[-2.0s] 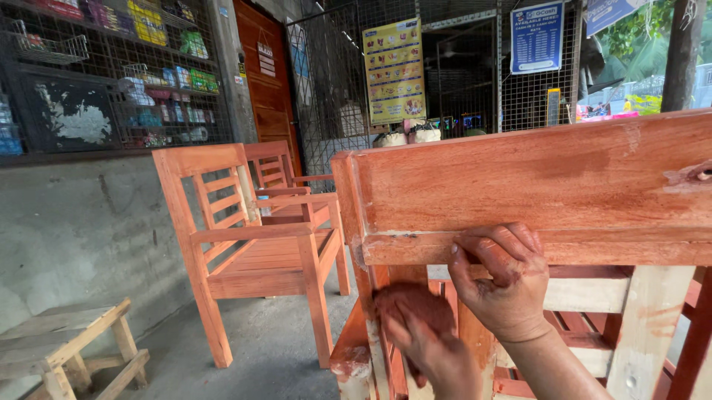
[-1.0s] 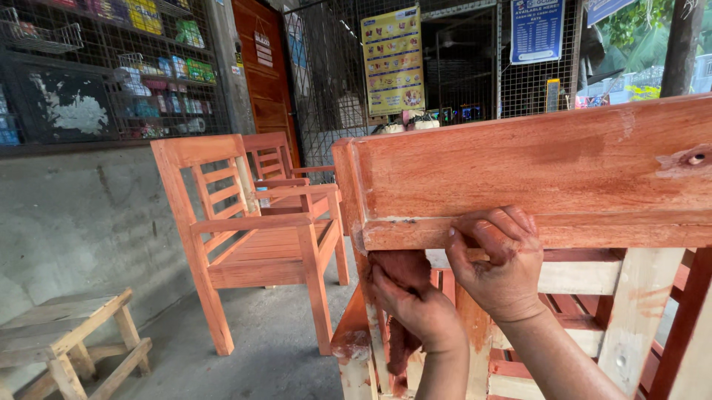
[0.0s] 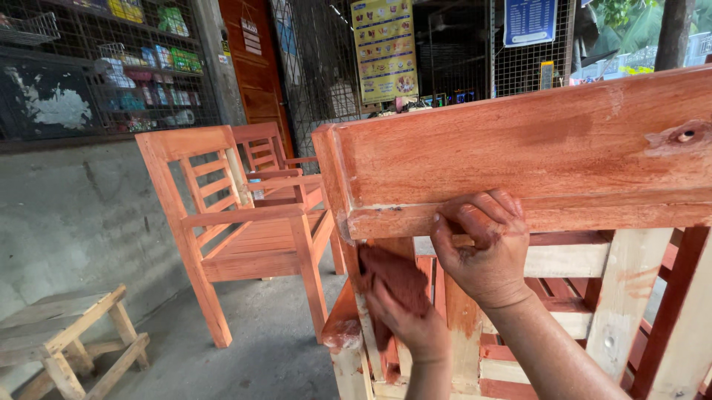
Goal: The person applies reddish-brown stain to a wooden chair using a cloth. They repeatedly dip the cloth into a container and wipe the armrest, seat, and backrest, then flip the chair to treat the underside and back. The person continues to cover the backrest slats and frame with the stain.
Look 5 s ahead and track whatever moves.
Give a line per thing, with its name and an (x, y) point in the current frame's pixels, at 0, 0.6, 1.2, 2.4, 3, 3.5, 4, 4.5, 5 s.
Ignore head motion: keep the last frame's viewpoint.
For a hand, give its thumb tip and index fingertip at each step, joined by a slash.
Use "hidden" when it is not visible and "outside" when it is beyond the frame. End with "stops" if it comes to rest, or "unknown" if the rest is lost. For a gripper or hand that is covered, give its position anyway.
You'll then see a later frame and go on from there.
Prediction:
reddish-brown stained cloth: (396, 282) (403, 284) (409, 354) (411, 378) (427, 382) (410, 370) (398, 368) (418, 372) (428, 395)
left hand: (415, 278)/(374, 266) (423, 276)/(387, 264) (427, 363)/(437, 334) (428, 394)/(408, 349) outside/(432, 362) (438, 384)/(413, 361) (421, 364)/(404, 356) (450, 372)/(429, 362) (421, 350)/(411, 359)

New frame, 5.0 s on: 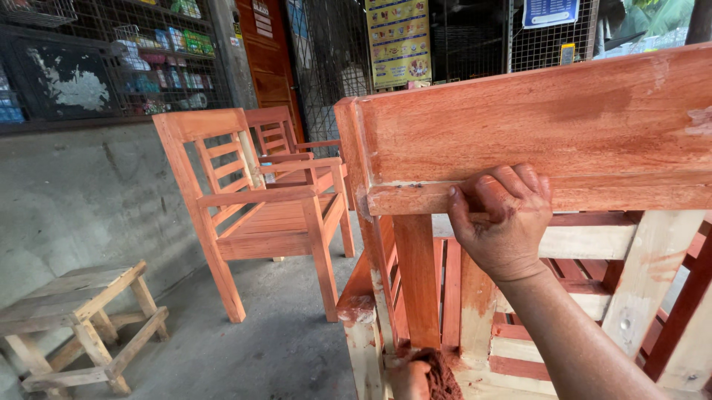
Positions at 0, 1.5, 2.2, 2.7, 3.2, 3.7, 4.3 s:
reddish-brown stained cloth: (436, 373) (409, 360) (437, 365) (414, 356) (397, 360) (395, 354) (417, 357)
left hand: (431, 330)/(420, 339) (437, 371)/(428, 333) (457, 373)/(446, 344) (440, 366)/(425, 331) (433, 366)/(424, 336) (424, 370)/(417, 331) (443, 360)/(444, 331)
right hand: (457, 189)/(470, 201) (458, 188)/(473, 199) (459, 188)/(473, 200) (458, 190)/(470, 200) (516, 283)/(513, 268) (525, 332)/(523, 282) (519, 333)/(520, 283)

